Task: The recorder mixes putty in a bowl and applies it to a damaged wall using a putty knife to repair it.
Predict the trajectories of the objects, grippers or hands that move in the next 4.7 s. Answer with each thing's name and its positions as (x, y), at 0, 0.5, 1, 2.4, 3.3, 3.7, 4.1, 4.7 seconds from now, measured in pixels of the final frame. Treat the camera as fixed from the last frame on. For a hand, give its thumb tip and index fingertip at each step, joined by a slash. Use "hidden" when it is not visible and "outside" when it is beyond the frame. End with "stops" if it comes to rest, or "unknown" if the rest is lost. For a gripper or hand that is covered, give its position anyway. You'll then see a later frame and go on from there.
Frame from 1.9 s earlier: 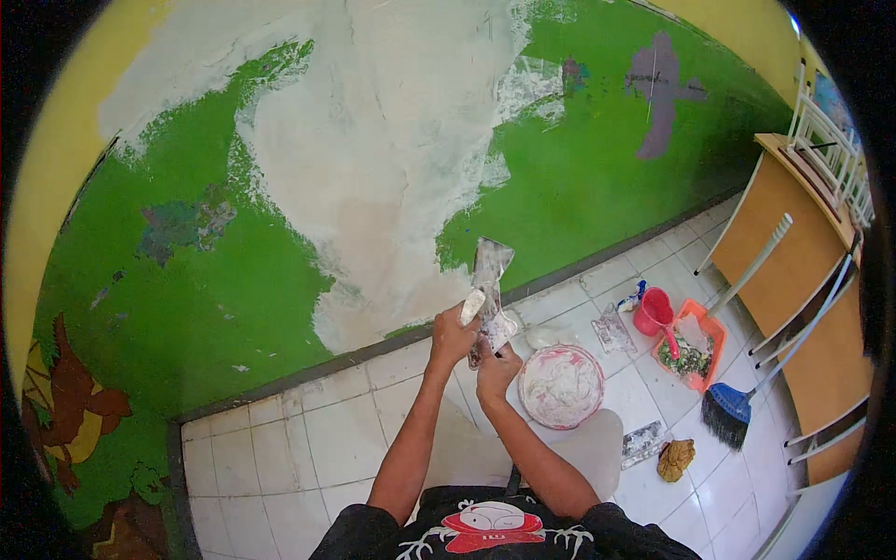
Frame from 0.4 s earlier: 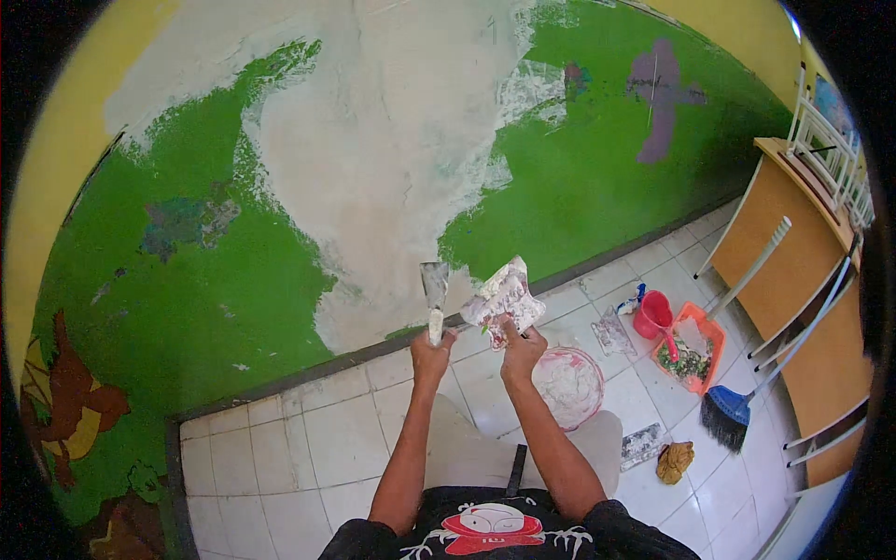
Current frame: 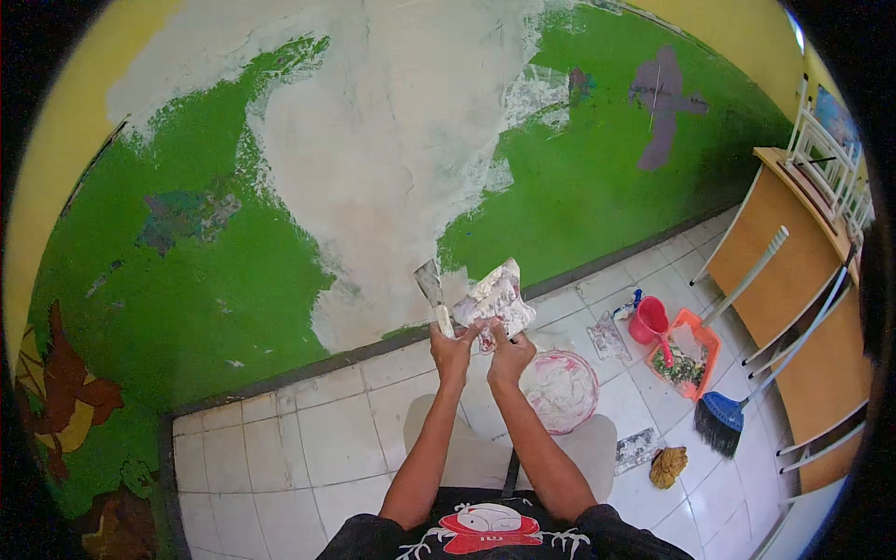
narrow putty knife with white handle: (438, 302) (408, 310) (479, 324) (499, 388) (458, 372) (444, 366) (460, 362) (511, 354)
wide putty-smeared scraper: (496, 301) (510, 294) (554, 321) (588, 386) (547, 390) (537, 383) (540, 386) (544, 372)
left hand: (479, 321)/(452, 326) (428, 328)/(431, 341) (497, 346)/(494, 349) (512, 398)/(507, 397) (470, 380)/(469, 382) (452, 378)/(444, 379) (456, 374)/(449, 374) (503, 366)/(504, 371)
right hand: (493, 324)/(496, 319) (508, 316)/(511, 315) (562, 335)/(563, 327) (600, 389)/(595, 390) (560, 391)/(555, 392) (549, 389)/(545, 387) (545, 402)/(547, 403) (557, 385)/(549, 375)

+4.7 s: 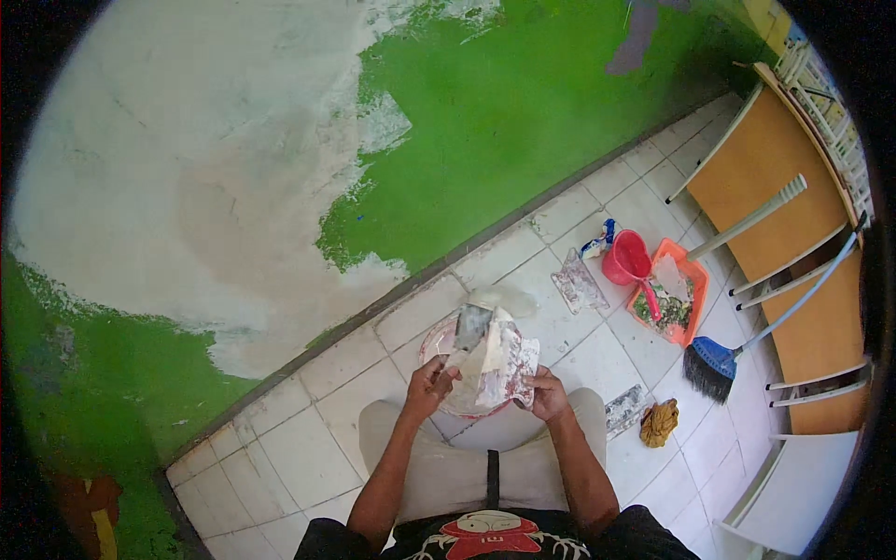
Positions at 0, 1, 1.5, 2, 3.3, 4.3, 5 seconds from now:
narrow putty knife with white handle: (461, 350) (425, 367) (448, 370) (379, 354) (416, 329) (430, 358) (474, 349)
wide putty-smeared scraper: (507, 364) (557, 323) (515, 367) (448, 346) (476, 336) (488, 364) (529, 362)
yellow-brown rag: (659, 423) (659, 423) (659, 423) (659, 423) (528, 253) (638, 404) (680, 473)
left hand: (453, 370)/(456, 371) (446, 386)/(447, 389) (481, 388)/(475, 380) (417, 370)/(405, 365) (446, 347)/(439, 344) (460, 381)/(451, 374) (502, 376)/(491, 369)
right hand: (525, 380)/(513, 366) (546, 356)/(550, 344) (499, 403)/(504, 394) (655, 407)/(666, 399) (519, 283)/(516, 266) (650, 397)/(654, 392) (644, 309)/(664, 297)

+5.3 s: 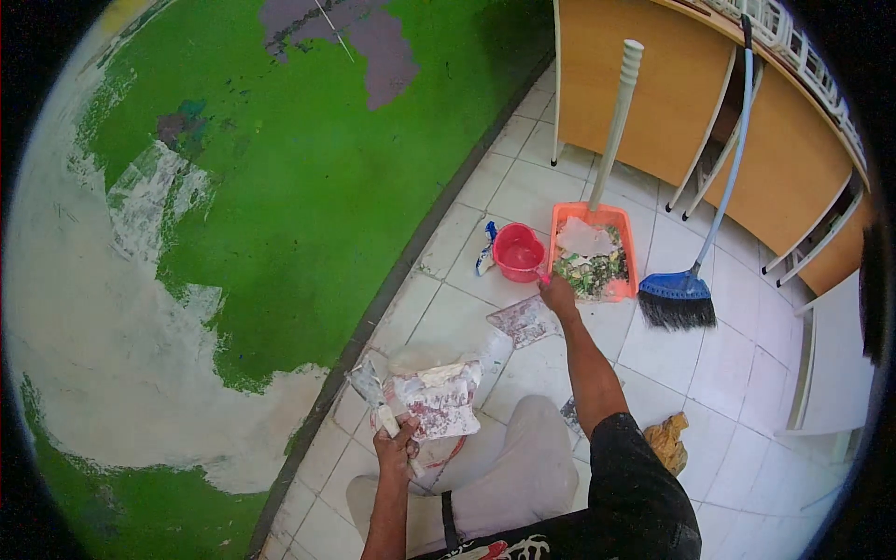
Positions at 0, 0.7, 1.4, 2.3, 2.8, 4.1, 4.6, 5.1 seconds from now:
narrow putty knife with white handle: (381, 407) (484, 336) (563, 334) (474, 362) (423, 389) (429, 375) (442, 367) (447, 365)
wide putty-smeared scraper: (435, 400) (542, 343) (609, 353) (527, 368) (475, 391) (488, 375) (503, 374) (505, 380)
pink water dipper: (518, 253) (596, 299) (744, 374) (760, 378) stops
rectangular metal trowel: (571, 414) (571, 414) (571, 414) (597, 395) (679, 381) (694, 391) stops
orange long-handled dustpan: (592, 252) (592, 252) (592, 252) (592, 252) (592, 252) (601, 275) (720, 334) (763, 306)
left hand: (416, 422)/(406, 420) (514, 356)/(506, 351) (585, 358)/(577, 352) (503, 381)/(492, 376) (453, 407)/(445, 404) (462, 393)/(453, 391) (475, 393)/(465, 386) (475, 394)/(467, 386)
right hand: (537, 283)/(549, 279) (598, 353)/(604, 353) (719, 406)/(718, 416) (584, 410)/(610, 398) (680, 386)/(695, 375) (659, 132)/(674, 135) (797, 182)/(803, 192) (832, 206)/(842, 207)

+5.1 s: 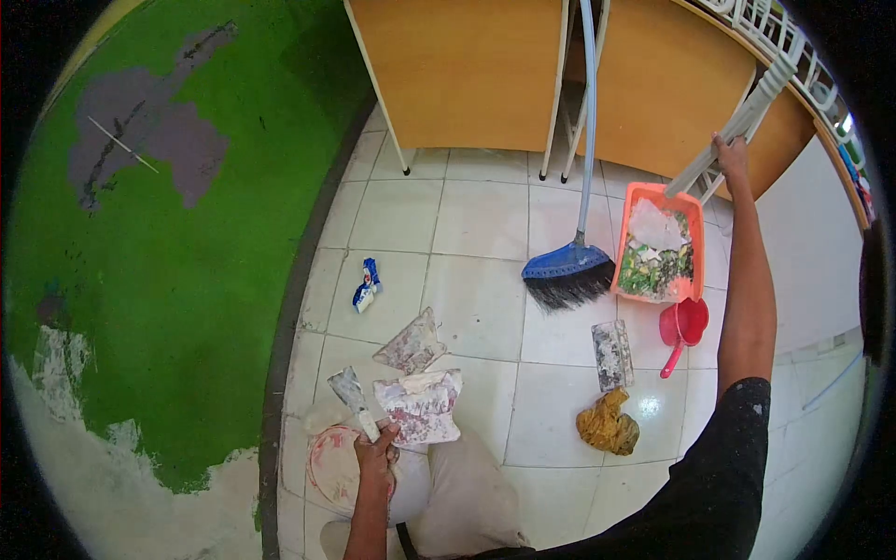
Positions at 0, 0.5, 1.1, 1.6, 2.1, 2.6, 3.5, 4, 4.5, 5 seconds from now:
narrow putty knife with white handle: (361, 412) (365, 405) (365, 414) (352, 420) (358, 419) (351, 438) (355, 474) (356, 468) stops
wide putty-smeared scraper: (420, 406) (424, 400) (419, 400) (408, 396) (413, 398) (404, 401) (398, 434) (395, 422) stops
wide scraper with dried putty stains: (414, 344) (414, 344) (414, 344) (438, 333) (461, 353) (492, 319) (501, 294) stops
orange long-handled dustpan: (659, 245) (655, 247) (627, 246) stops
blue and white packet: (367, 284) (367, 284) (367, 284) (367, 284) (367, 284) (367, 284) (410, 241) (400, 313) (386, 332) (392, 336)
clear plastic bag of white powder: (323, 417) (323, 417) (323, 417) (323, 417) (323, 417) (323, 417) (323, 417) (323, 417) (323, 417) (375, 363)
left hand: (397, 429)/(387, 424) (396, 420)/(391, 417) (397, 423)/(390, 421) (390, 424)/(382, 423) (395, 424)/(386, 421) (390, 434)/(380, 437) (390, 464)/(382, 468) (388, 456)/(380, 458) stops
right hand: (713, 131)/(725, 129) (715, 155)/(726, 155) (559, 267)/(564, 249) (425, 372)/(413, 340) (460, 372)/(445, 329) (490, 343)/(476, 304) (398, 257)/(421, 247) (422, 316)/(419, 317) (402, 369)/(389, 329) (413, 339)/(406, 331)

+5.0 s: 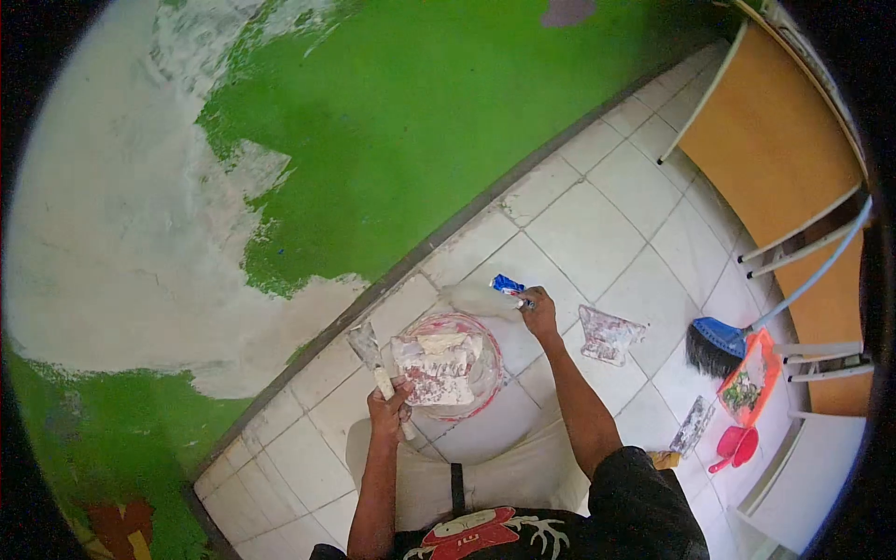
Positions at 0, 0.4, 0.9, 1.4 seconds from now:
blue and white packet: (510, 288) (634, 344) (713, 435) (704, 440)
clear plastic bag of white powder: (480, 300) (614, 337) (704, 420) (701, 425)
right hand: (519, 307)/(518, 296) (634, 361)/(637, 350) (704, 444)/(702, 440) (697, 455)/(699, 458)

